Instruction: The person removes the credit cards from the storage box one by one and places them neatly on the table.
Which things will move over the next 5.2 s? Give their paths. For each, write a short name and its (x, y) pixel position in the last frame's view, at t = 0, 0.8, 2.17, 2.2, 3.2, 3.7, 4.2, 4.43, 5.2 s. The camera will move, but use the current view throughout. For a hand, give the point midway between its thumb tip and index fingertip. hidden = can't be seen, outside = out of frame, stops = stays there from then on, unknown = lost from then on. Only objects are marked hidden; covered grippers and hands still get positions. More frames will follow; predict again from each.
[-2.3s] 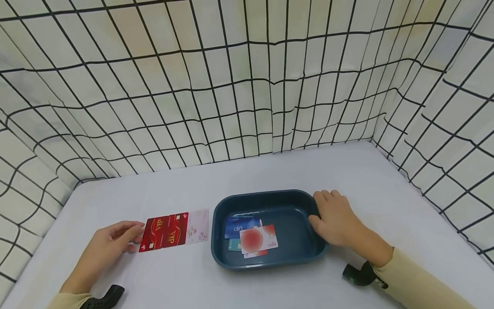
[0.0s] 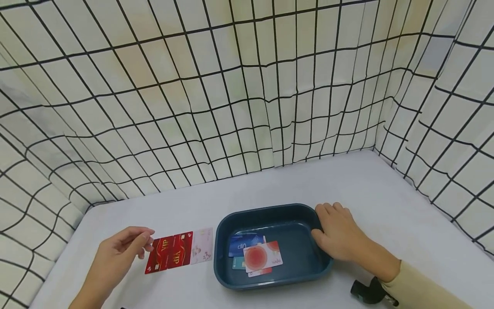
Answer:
left hand: (144, 230) (197, 227) (240, 233) (241, 233) (253, 238) (256, 239) (259, 239) (260, 242) (263, 247)

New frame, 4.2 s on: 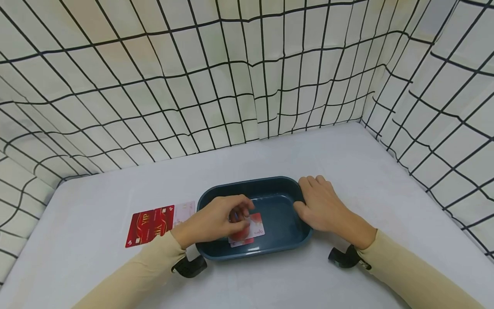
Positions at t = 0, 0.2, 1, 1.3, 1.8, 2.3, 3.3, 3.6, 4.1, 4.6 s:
left hand: (241, 216) (242, 219) (245, 223) (244, 224) (245, 227) (245, 226) (245, 223) (245, 220) (245, 224) (247, 219)

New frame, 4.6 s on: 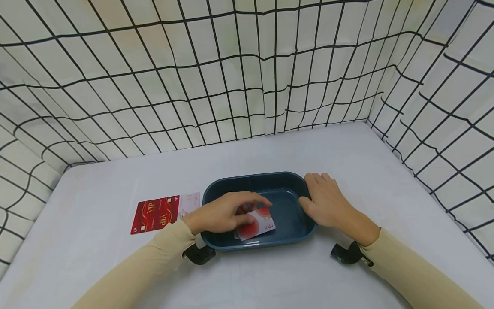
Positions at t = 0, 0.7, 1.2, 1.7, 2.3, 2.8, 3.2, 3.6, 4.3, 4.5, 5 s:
white card with red circles: (255, 223) (256, 215) (257, 209) (256, 209) (256, 209) (258, 205) (255, 202) (241, 196) (224, 200) (220, 201) (203, 206)
left hand: (253, 212) (249, 207) (247, 200) (246, 198) (242, 198) (242, 197) (239, 195) (225, 190) (208, 192) (202, 193) (184, 197)

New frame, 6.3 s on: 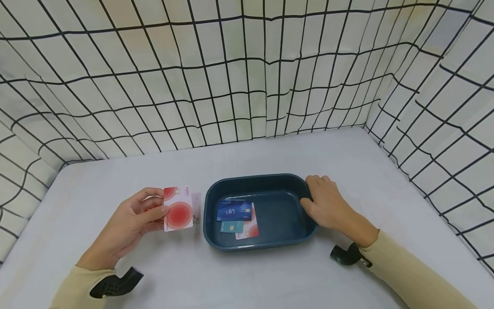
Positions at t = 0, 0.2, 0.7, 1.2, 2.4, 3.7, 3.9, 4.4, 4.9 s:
white card with red circles: (178, 209) (170, 206) (152, 203) (134, 204) (121, 216) stops
left hand: (158, 201) (151, 199) (133, 197) (116, 197) (107, 210) (104, 209) (103, 211) (105, 199) (126, 188)

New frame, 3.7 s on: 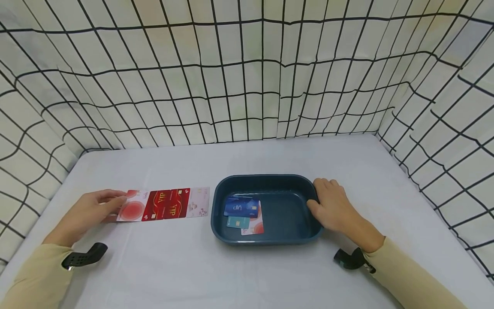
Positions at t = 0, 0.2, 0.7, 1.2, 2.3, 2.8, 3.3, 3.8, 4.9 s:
left hand: (120, 197) (118, 198) (121, 187) (142, 178) (194, 179) (214, 181) (228, 190) (239, 195) (246, 200)

